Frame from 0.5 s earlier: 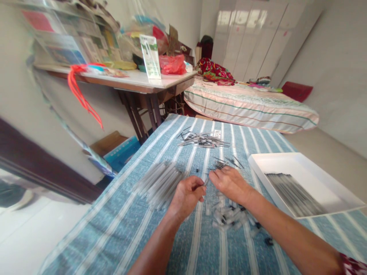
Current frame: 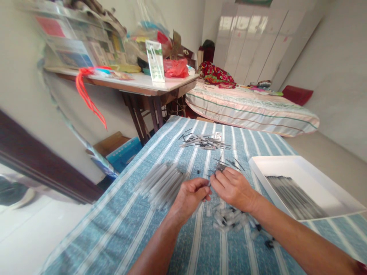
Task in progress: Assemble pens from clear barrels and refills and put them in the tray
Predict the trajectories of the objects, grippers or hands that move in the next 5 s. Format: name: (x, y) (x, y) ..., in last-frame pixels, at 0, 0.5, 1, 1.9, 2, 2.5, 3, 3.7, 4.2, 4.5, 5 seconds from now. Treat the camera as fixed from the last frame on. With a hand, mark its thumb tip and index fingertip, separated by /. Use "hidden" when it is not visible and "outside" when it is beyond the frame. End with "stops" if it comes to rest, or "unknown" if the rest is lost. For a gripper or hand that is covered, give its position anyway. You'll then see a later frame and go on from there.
clear pen barrel: (204, 189) (197, 187) (188, 180) (215, 194) (216, 194) (216, 197) stops
small black end plug: (198, 172) (198, 172) (209, 176) (228, 185) (229, 185) (229, 189) (227, 192) stops
left hand: (212, 189)/(214, 191) (201, 178)/(200, 174) (191, 172)/(191, 169) (220, 195)/(220, 195) (221, 197)/(221, 196) (221, 200)/(221, 198) (220, 201)/(222, 202) (221, 204)/(223, 205) stops
right hand: (214, 182)/(212, 180) (220, 177)/(217, 180) (197, 171)/(198, 173) (230, 185)/(228, 186) (231, 186)/(228, 187) (230, 190)/(227, 191) (226, 194)/(225, 196) (226, 191)/(228, 203) (226, 194)/(228, 201) (227, 193)/(229, 201) (227, 194)/(233, 206)

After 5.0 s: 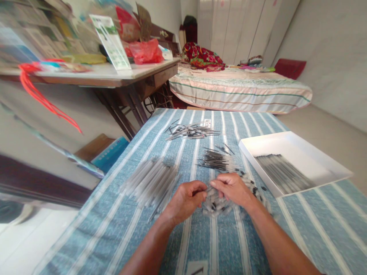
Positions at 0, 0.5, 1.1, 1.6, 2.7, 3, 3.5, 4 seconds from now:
clear pen barrel: (201, 191) (201, 191) (200, 191) (202, 191) (201, 188) (195, 186) (192, 182) (191, 180)
small black end plug: (211, 183) (213, 182) (211, 183) (212, 182) (210, 182) (207, 176) (186, 167) (179, 166)
left hand: (207, 195)/(210, 196) (208, 196)/(209, 196) (205, 194)/(207, 193) (203, 194)/(204, 197) (200, 189)/(200, 193) (199, 186)/(196, 191) (198, 179)/(194, 183) (195, 177)/(193, 179)
right hand: (211, 184)/(219, 194) (211, 185)/(217, 191) (211, 183)/(218, 192) (212, 182)/(219, 191) (209, 181)/(219, 193) (211, 180)/(218, 190) (212, 196)/(214, 198) (214, 195)/(214, 193)

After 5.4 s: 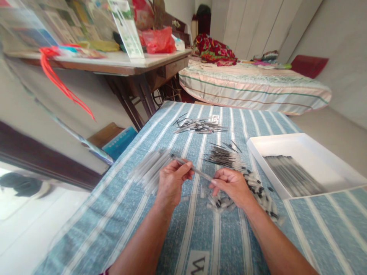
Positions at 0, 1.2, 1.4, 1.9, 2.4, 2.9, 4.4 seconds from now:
clear pen barrel: (193, 169) (194, 170) (194, 171) (198, 168) (243, 153) (300, 165) hidden
small black end plug: (173, 157) (175, 160) (175, 161) (179, 157) (227, 140) hidden hidden
clear pen cap: (213, 181) (211, 177) (210, 178) (216, 177) (259, 164) hidden hidden
left hand: (192, 164)/(190, 165) (196, 167)/(194, 171) (196, 167)/(194, 171) (200, 166)/(198, 168) (209, 170)/(207, 167) (214, 174)/(211, 174) (178, 173)/(179, 176)
right hand: (212, 181)/(214, 181) (211, 180)/(211, 180) (211, 180)/(210, 180) (210, 179)/(212, 183) (253, 162)/(251, 165) (311, 170)/(308, 172) (214, 180)/(214, 182)

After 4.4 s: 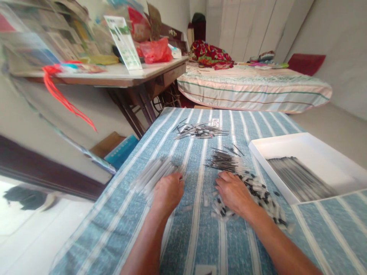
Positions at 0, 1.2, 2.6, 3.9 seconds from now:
clear pen barrel: (179, 176) (196, 181) (197, 182) (194, 179)
left hand: (181, 181)/(182, 183) (196, 183)/(197, 182) (200, 184)/(199, 186) (195, 181)/(196, 182)
right hand: (218, 186)/(218, 188) (230, 173)/(229, 174) stops

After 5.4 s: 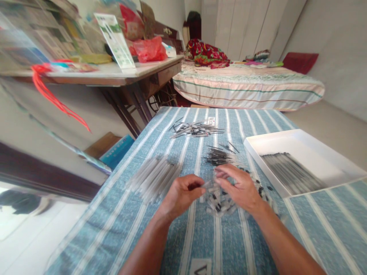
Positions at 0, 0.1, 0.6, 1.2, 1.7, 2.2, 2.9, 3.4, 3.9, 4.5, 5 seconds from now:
clear pen barrel: (200, 187) (198, 183) (198, 182) (199, 183) (199, 185) (202, 186) (204, 191) stops
small black end plug: hidden hidden hidden hidden (223, 191) (217, 183) (214, 185) (215, 187) stops
left hand: (206, 190)/(206, 191) (205, 186)/(205, 186) (204, 185)/(204, 184) (203, 185)/(205, 186) (204, 186)/(205, 187) (205, 189)/(207, 190) (206, 195)/(210, 195) (207, 196)/(211, 197) stops
right hand: (218, 180)/(214, 174) (220, 176)/(215, 175) (214, 180)/(213, 182) (219, 178)/(216, 181) (225, 193)/(227, 197) (219, 187)/(217, 191) (217, 186)/(212, 186) (217, 188)/(213, 190) (216, 189)/(213, 192) (215, 190)/(212, 189) (213, 191)/(218, 199)

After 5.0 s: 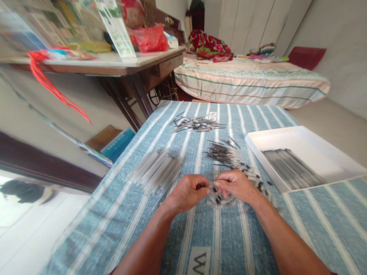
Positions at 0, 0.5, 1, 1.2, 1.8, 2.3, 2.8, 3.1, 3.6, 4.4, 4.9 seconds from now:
clear pen barrel: (204, 186) (204, 186) (204, 186) (204, 185) (205, 185) (205, 186) (205, 186) (205, 186) (198, 178) (197, 175) (193, 176)
small black end plug: (214, 183) (214, 181) (215, 182) (215, 181) (215, 182) (214, 181) (215, 183) (214, 182) (204, 169) (198, 162) (191, 159)
left hand: (208, 191)/(210, 192) (208, 190)/(210, 192) (208, 190)/(210, 192) (208, 190)/(210, 192) (208, 191)/(211, 193) (209, 191)/(210, 193) (208, 190)/(211, 192) (207, 190)/(208, 192) (203, 178)/(200, 183) (201, 171)/(198, 176) (198, 169)/(195, 172)
right hand: (214, 184)/(218, 192) (214, 180)/(221, 191) (214, 182)/(218, 188) (214, 180)/(220, 189) (214, 181)/(220, 190) (214, 181)/(222, 192) (214, 182)/(220, 190) (214, 181)/(220, 189) (227, 170)/(226, 171) (223, 168)/(220, 166) (214, 174)/(215, 177)

